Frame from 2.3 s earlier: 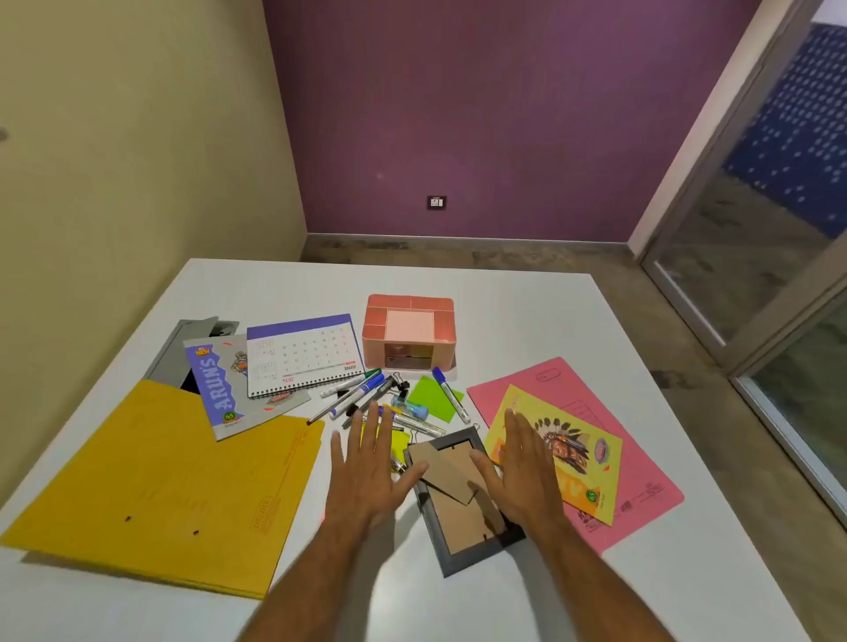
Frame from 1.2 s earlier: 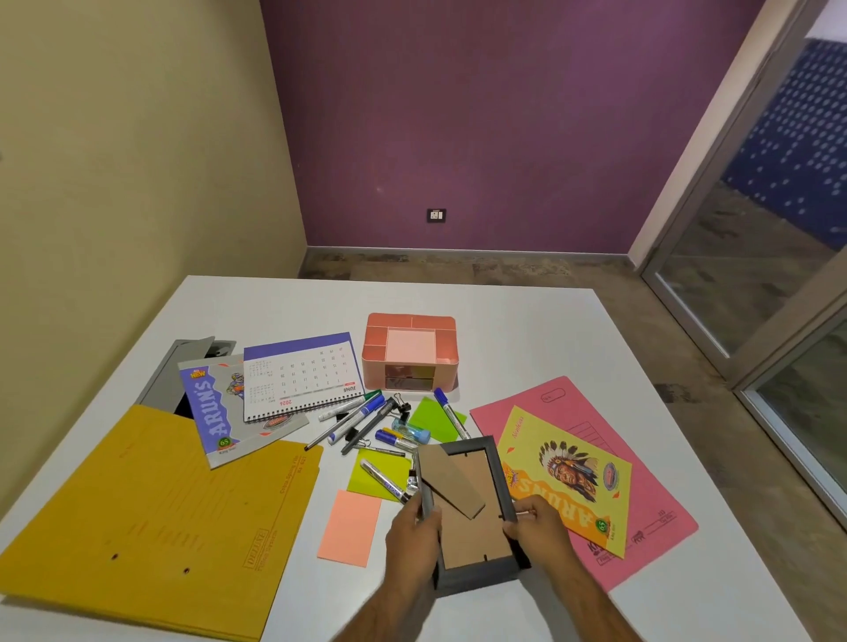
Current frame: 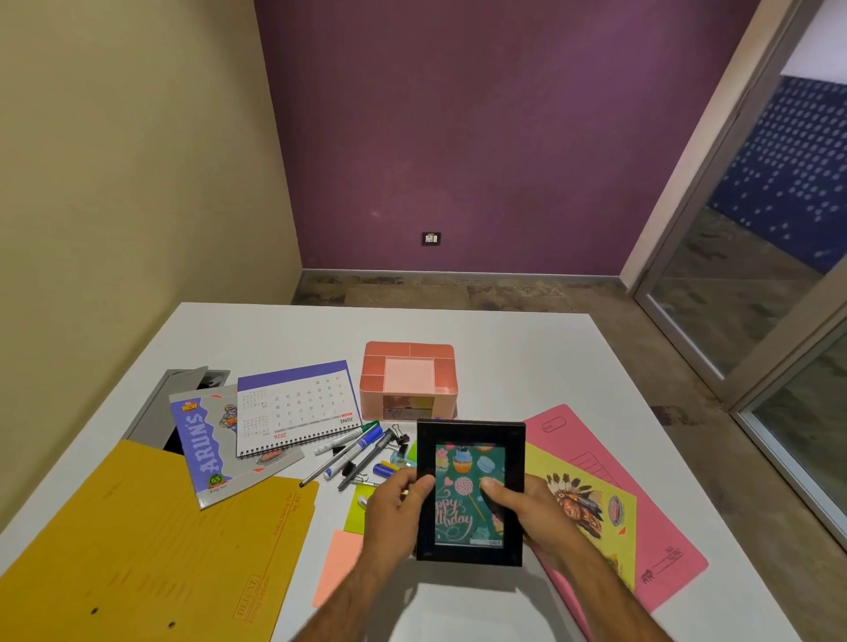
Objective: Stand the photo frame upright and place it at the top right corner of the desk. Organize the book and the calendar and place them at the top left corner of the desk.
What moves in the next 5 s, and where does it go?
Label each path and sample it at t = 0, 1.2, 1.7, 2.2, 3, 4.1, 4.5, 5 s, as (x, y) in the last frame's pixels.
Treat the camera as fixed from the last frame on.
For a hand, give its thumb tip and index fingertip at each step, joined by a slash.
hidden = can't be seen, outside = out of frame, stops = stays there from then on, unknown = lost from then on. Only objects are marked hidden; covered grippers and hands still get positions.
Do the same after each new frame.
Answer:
black photo frame: (470, 492) (578, 358) (586, 316) stops
yellow Arun's notebook: (582, 510) (582, 510) (582, 510) (582, 510) (582, 510) (563, 518) (568, 509) (523, 483)
left hand: (426, 479)/(430, 488) (515, 382)/(506, 370) (513, 380)/(504, 366) (507, 390)/(498, 374) (512, 379)/(501, 370) (517, 499)/(495, 475) (509, 490)/(519, 469) (461, 427)/(470, 412)
right hand: (482, 484)/(475, 479) (584, 360)/(586, 362) (589, 320)/(594, 324) (588, 324)/(590, 322) (592, 348)/(614, 351) (553, 503)/(564, 469) (561, 493)/(579, 463) (536, 463)/(526, 451)

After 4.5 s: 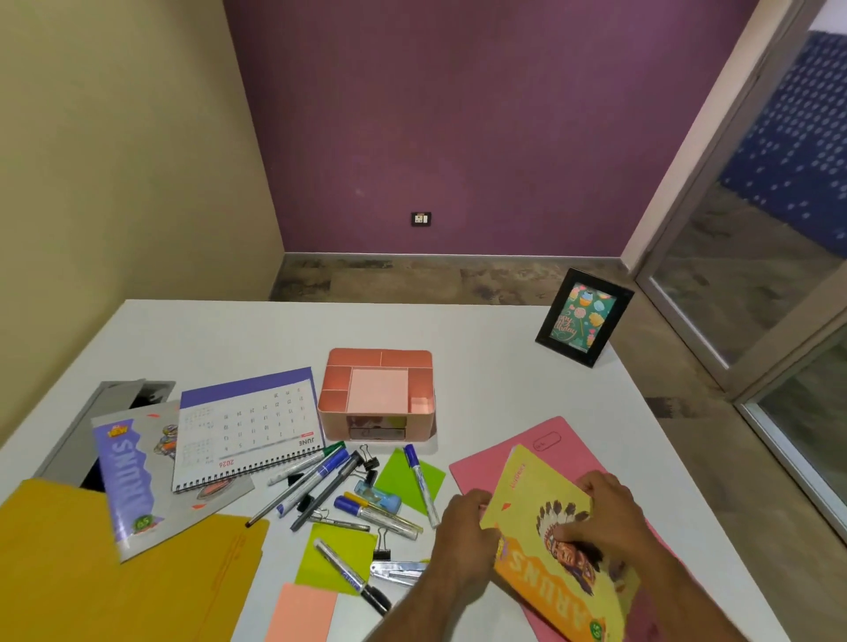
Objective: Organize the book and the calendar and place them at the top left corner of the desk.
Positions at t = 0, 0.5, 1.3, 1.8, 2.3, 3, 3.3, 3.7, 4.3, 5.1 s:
yellow Arun's notebook: (561, 548) (507, 524) (356, 494) (358, 491) (355, 501) (337, 503) (302, 469) (259, 447) (229, 393) (240, 416)
grey and purple Arun's notebook: (159, 477) (159, 477) (159, 477) (162, 473) (161, 472) (85, 442) (192, 429) (191, 444) (154, 399) (244, 380)
left hand: (490, 536)/(502, 511) (432, 466)/(442, 448) (159, 519)/(87, 542) (154, 522)/(92, 544) (151, 520)/(117, 533) (23, 496)/(6, 495) (134, 500)/(108, 490) (187, 494)/(186, 477) (180, 423)/(172, 400) (186, 454)/(181, 430)
right hand: (553, 539)/(575, 498) (522, 508)/(511, 490) (370, 481)/(368, 464) (370, 481)/(370, 466) (369, 493)/(370, 475) (353, 491)/(356, 471) (324, 459)/(323, 442) (294, 435)/(293, 421) (258, 391)/(259, 371) (279, 431)/(271, 423)

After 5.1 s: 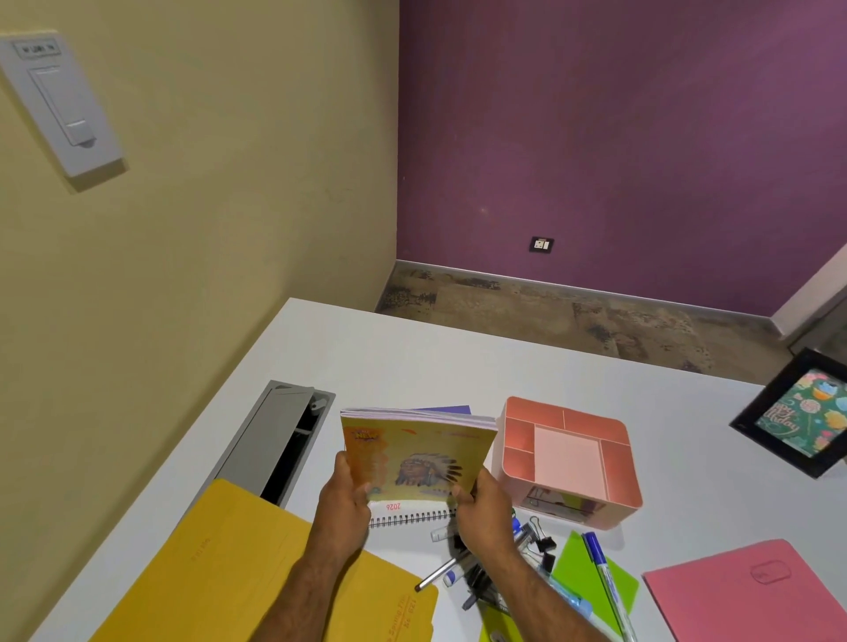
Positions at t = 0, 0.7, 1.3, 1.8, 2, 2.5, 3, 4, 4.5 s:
yellow Arun's notebook: (416, 458) (414, 349) (412, 367) (413, 360) stops
spiral desk calendar: (410, 510) (410, 510) (410, 510) (410, 510) (410, 510) (410, 510) (410, 510) (399, 460) (402, 452)
left hand: (361, 489)/(359, 462) (369, 363)/(371, 349) (372, 380)/(380, 375) (376, 370)/(379, 365) (378, 367)/(373, 356) (376, 367)/(361, 354) (375, 419)/(337, 413) (332, 436)/(312, 435) (331, 403)/(318, 389)
right hand: (459, 487)/(452, 476) (444, 380)/(447, 375) (439, 389)/(445, 391) (439, 379)/(448, 382) (441, 377)/(451, 381) (446, 365)/(467, 367) (426, 453)/(471, 441) (459, 461)/(470, 453) (479, 414)/(487, 407)

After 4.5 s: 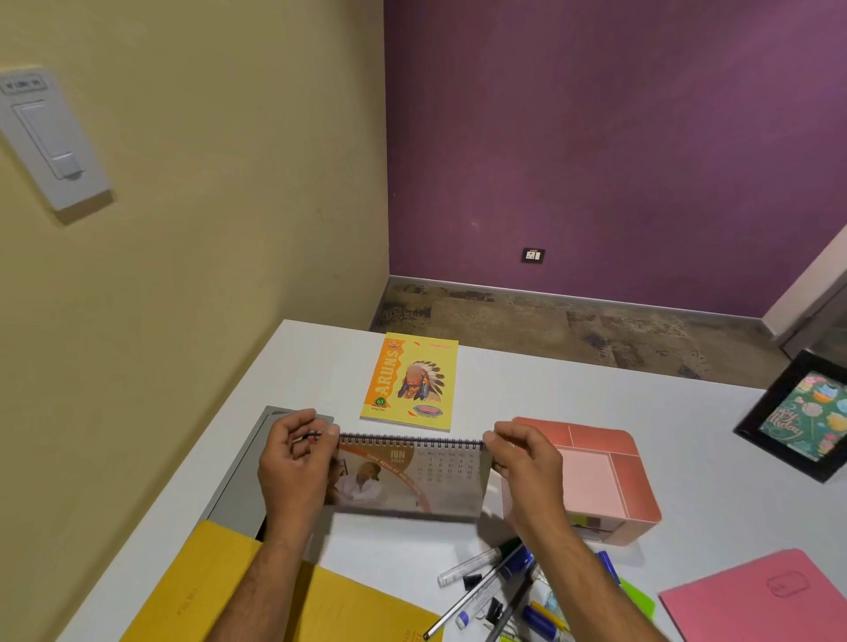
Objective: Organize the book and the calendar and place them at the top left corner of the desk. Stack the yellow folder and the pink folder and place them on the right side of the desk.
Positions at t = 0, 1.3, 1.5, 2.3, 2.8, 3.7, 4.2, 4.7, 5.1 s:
spiral desk calendar: (405, 477) (398, 464) (371, 399) (304, 338) stops
yellow folder: (232, 598) (232, 598) (232, 598) (232, 598) (232, 598) (232, 598) (232, 598) (232, 598) outside
left hand: (331, 430)/(317, 416) (333, 483)/(314, 452) (312, 423)/(292, 395) (263, 372)/(244, 355) (280, 371)/(247, 353) (228, 378)/(185, 373) (150, 581)/(94, 594) outside outside
right hand: (484, 435)/(491, 427) (469, 472)/(475, 444) (441, 399)/(444, 373) (359, 337)/(359, 316) (362, 342)/(365, 321) (378, 392)/(384, 372) (373, 583)/(386, 544) outside outside

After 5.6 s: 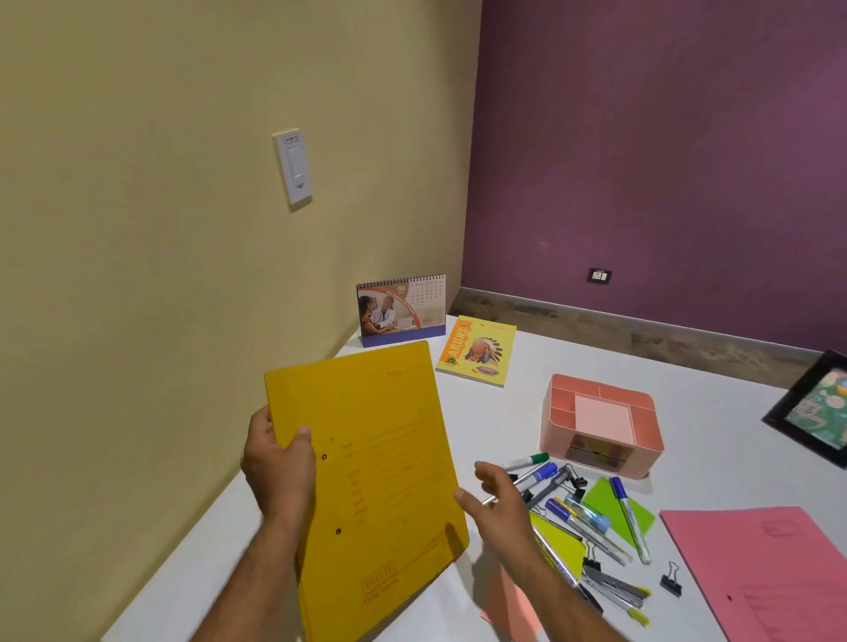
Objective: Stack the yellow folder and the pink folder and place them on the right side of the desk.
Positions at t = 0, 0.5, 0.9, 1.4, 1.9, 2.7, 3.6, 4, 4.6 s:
yellow folder: (375, 483) (479, 492) (578, 504) (617, 529) (612, 533) (642, 520) (652, 522) (636, 540) (634, 531)
pink folder: (768, 582) (768, 582) (768, 582) (768, 582) outside (684, 501) (768, 573) (769, 616) (764, 612)
left hand: (302, 427)/(291, 406) (408, 416)/(404, 397) (520, 480)/(517, 459) (563, 493)/(555, 471) (558, 493)/(553, 473) (652, 502)/(655, 488) (684, 563)/(689, 531) (686, 600)/(663, 547) (656, 610)/(662, 557)
right hand: (456, 492)/(473, 464) (548, 517)/(544, 498) (658, 545)/(646, 528) outside outside/(792, 636) (689, 565)/(700, 517) outside outside outside

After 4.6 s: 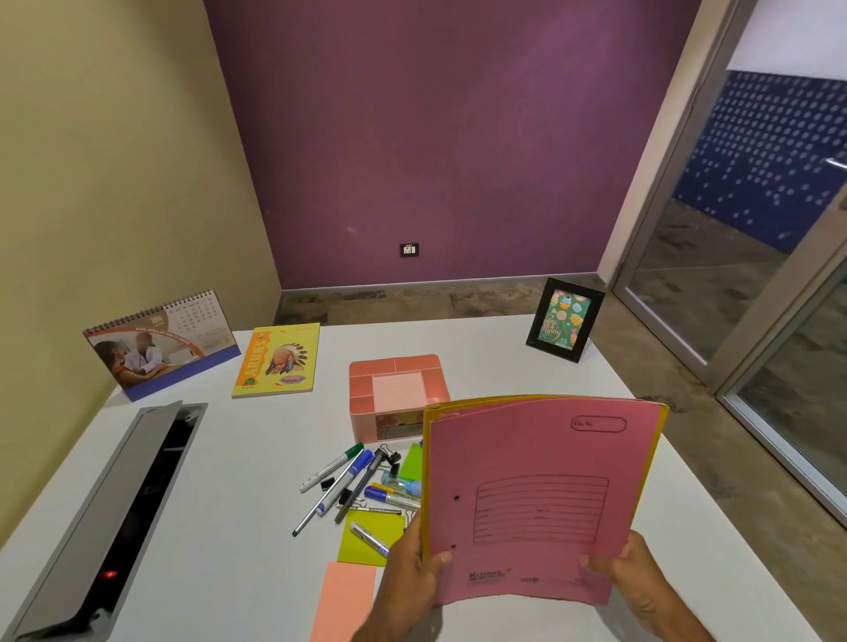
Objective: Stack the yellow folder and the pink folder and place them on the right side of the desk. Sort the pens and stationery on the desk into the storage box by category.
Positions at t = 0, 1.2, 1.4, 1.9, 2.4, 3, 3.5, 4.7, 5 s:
yellow folder: (427, 490) (440, 327) (437, 325) (433, 338) (431, 344) stops
pink folder: (536, 503) (500, 331) (494, 338) (489, 357) stops
left hand: (449, 554)/(446, 505) (463, 347)/(446, 336) (459, 350)/(442, 340) (452, 368)/(443, 361) (457, 375)/(442, 367) (456, 347)/(439, 332) (425, 360)/(404, 336) (369, 485)/(371, 472) (371, 490)/(373, 481)
right hand: (576, 569)/(571, 530) (542, 354)/(541, 335) (535, 358)/(533, 340) (529, 376)/(526, 364) (524, 373)/(533, 372) (521, 356)/(536, 350) (474, 372)/(490, 358) (438, 479)/(450, 477) (443, 486)/(452, 492)

